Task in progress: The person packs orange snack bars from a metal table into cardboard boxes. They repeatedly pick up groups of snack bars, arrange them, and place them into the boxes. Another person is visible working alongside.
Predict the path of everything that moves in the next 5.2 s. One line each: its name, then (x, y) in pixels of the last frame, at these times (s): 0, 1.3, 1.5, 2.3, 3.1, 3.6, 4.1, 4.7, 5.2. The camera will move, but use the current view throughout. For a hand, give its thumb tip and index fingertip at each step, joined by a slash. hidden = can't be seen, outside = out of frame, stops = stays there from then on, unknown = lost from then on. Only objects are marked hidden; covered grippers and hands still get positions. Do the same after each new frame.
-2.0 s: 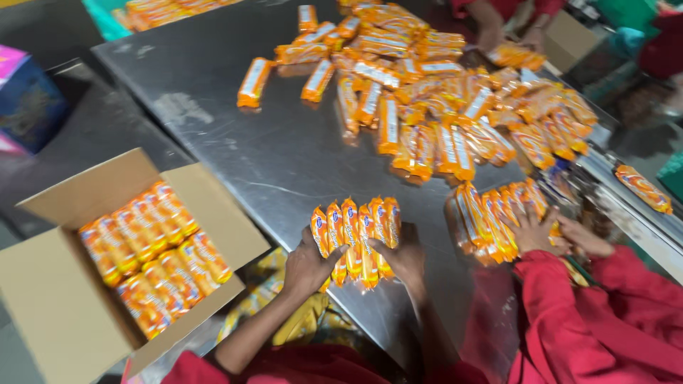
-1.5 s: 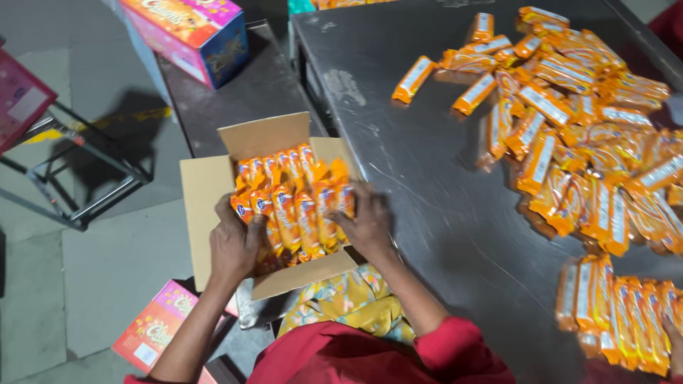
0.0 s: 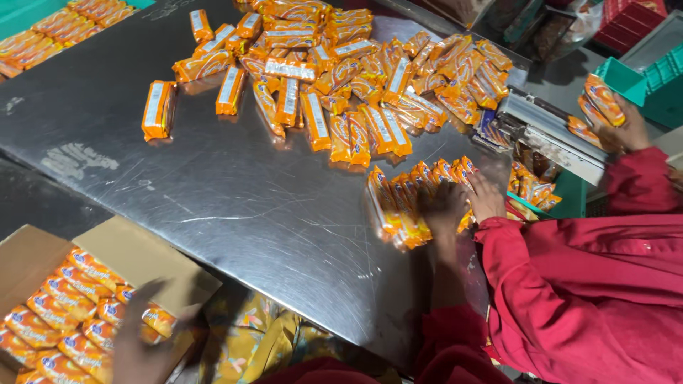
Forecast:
pink and orange cardboard box: (85, 320) (85, 320) (85, 320) (85, 320) (39, 368) outside outside outside outside
pink and orange cardboard box: hidden hidden hidden hidden hidden outside outside (70, 357) (69, 375)
bunch of orange snack bars: (107, 347) (107, 347) (107, 347) (107, 347) (63, 372) (3, 347) outside outside outside
bunch of orange snack bars: (403, 208) (235, 259) (132, 274) outside outside outside outside outside outside
left hand: (193, 312)/(164, 289) (237, 268)/(186, 249) (154, 287)/(81, 276) (0, 332)/outside outside/(116, 353) (129, 337)/(89, 307) (27, 267)/outside outside outside
right hand: (419, 188)/(441, 184) (334, 202)/(374, 165) (236, 231)/(272, 178) (71, 285)/(12, 293) (166, 330)/(138, 314) (225, 239)/(219, 212) (228, 246)/(223, 218) (140, 338)/(133, 298) (98, 364)/(88, 327)

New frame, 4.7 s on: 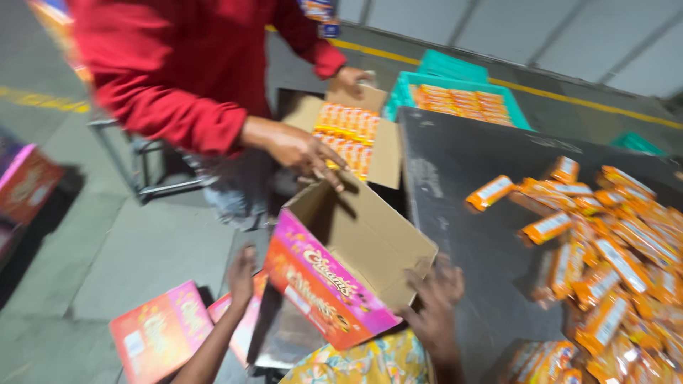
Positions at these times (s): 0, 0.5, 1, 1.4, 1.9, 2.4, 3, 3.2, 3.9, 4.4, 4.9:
pink and orange cardboard box: (347, 261) (324, 262) (330, 246) (355, 247) (359, 254) (354, 246) (357, 254) stops
bunch of orange snack bars: hidden hidden outside outside outside outside outside (528, 374) (373, 261) (358, 278) (358, 278)
left hand: (254, 249)/(256, 241) (293, 255)/(272, 227) (266, 234)/(265, 221) (309, 221)/(308, 225) (335, 237)/(339, 214) (321, 243)/(329, 219) (477, 285)/(472, 265) (528, 325)/(517, 305) (356, 264)/(330, 233) (311, 275)/(320, 240) (395, 309)/(400, 272)
right hand: (392, 307)/(411, 282) (361, 287)/(378, 265) (400, 269)/(390, 268) (398, 285)/(401, 283) (366, 329)/(371, 312) (363, 323)/(372, 307) outside outside (410, 286)/(449, 269) (421, 295)/(451, 269) outside

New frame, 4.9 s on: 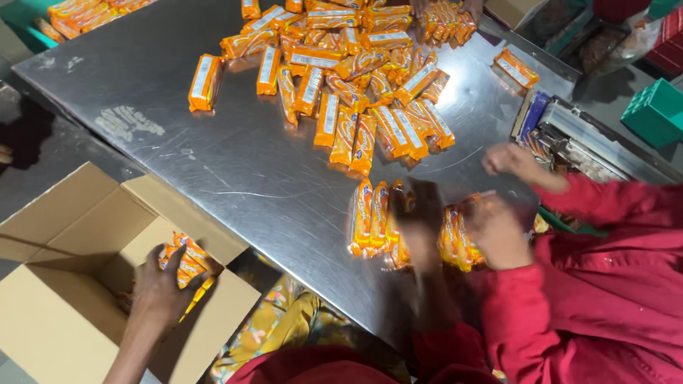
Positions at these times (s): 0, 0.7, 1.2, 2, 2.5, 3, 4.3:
bunch of orange snack bars: (384, 221) (316, 214) (303, 195) (131, 228) (136, 240) (161, 233) (136, 245)
bunch of orange snack bars: hidden hidden hidden hidden hidden (400, 204) (374, 232)
left hand: (207, 276)/(182, 246) (298, 211)/(266, 198) (252, 234)/(201, 205) (49, 277)/(4, 278) (121, 284)/(92, 262) (139, 271)/(120, 263) (372, 242)/(345, 223)
right hand: (395, 194)/(407, 184) (343, 203)/(360, 190) (296, 212)/(320, 174) (124, 213)/(122, 181) (148, 249)/(109, 234) (173, 266)/(155, 249) (394, 219)/(415, 195)

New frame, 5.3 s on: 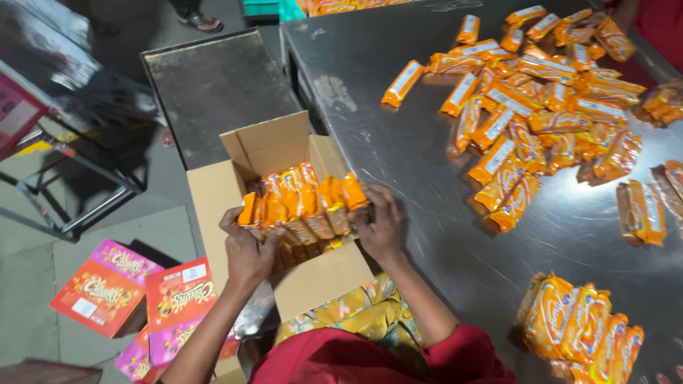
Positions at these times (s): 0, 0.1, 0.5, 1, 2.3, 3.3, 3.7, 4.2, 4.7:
bunch of orange snack bars: (304, 208) (290, 220) (297, 239) (304, 234) stops
bunch of orange snack bars: (576, 325) (576, 325) (576, 325) (576, 325) (524, 265) (448, 201) (276, 170) (275, 173) (299, 178)
left hand: (281, 225)/(242, 205) (259, 230)/(231, 210) (282, 227)/(268, 199) (297, 216)/(278, 205) (481, 257)/(481, 228) (410, 222)/(376, 180) (271, 190)/(227, 167) (283, 213)/(270, 186) (300, 210)/(291, 200)
right hand: (352, 210)/(366, 189) (330, 212)/(335, 187) (293, 205)/(287, 187) (349, 176)/(359, 163) (517, 268)/(543, 259) (442, 219)/(488, 197) (315, 170)/(330, 140) (297, 210)/(286, 173) (318, 239)/(311, 214)

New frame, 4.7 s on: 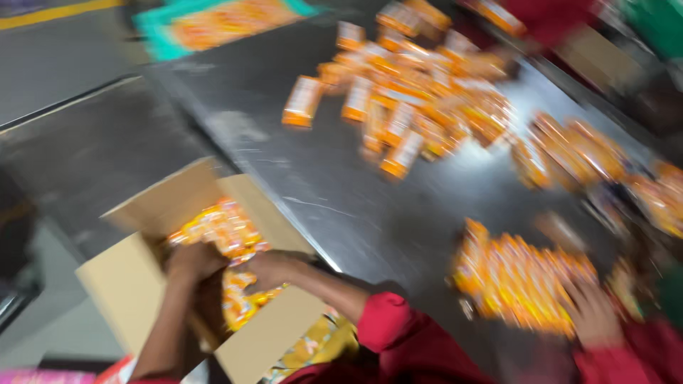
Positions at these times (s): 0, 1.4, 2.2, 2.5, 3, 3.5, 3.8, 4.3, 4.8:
bunch of orange snack bars: (502, 275) (399, 256) (228, 299) (245, 298) (234, 286) stops
bunch of orange snack bars: hidden (500, 274) (500, 274) (500, 274) (500, 274) (487, 279) (447, 277) (430, 254) (298, 207)
left hand: (227, 265)/(213, 258) (381, 248)/(342, 227) (224, 287)/(186, 266) (234, 284)/(213, 284) (221, 262)/(199, 255) (411, 319)/(409, 303) (446, 298)/(417, 256) (406, 279)/(378, 242) (266, 252)/(206, 233)
right hand: (253, 291)/(238, 267) (401, 257)/(429, 233) (223, 277)/(214, 248) (225, 275)/(231, 258) (368, 258)/(369, 240) (521, 254)/(546, 249) (485, 264)/(493, 259) (442, 271)/(471, 248) (327, 217)/(366, 176)

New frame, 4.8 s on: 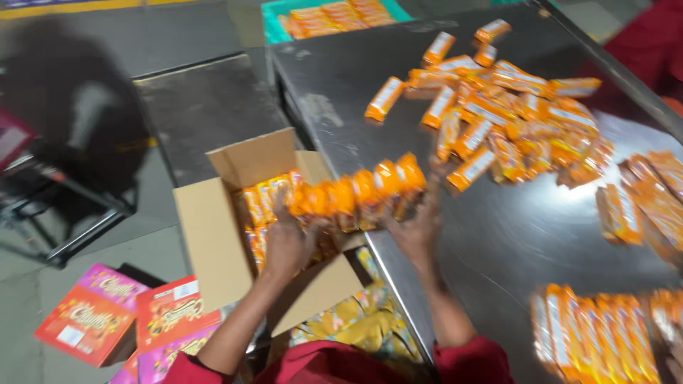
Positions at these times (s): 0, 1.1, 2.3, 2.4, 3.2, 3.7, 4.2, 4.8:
bunch of orange snack bars: (357, 194) (251, 194) (257, 198) stops
bunch of orange snack bars: (587, 333) (587, 333) (511, 313) (489, 311) (399, 258) (277, 254) (276, 263) (277, 257)
left hand: (320, 222)/(279, 190) (269, 217)/(242, 183) (278, 228)/(265, 209) (311, 231)/(297, 200) (392, 270)/(356, 233) (255, 252)/(228, 234) (285, 231)/(277, 209) (267, 230)/(249, 234)
right hand: (380, 210)/(426, 181) (278, 190)/(275, 185) (488, 298)/(491, 292) (552, 312)/(568, 315) (417, 285)/(472, 255) (296, 242)/(302, 210) (295, 235)/(302, 216) (272, 245)/(280, 216)

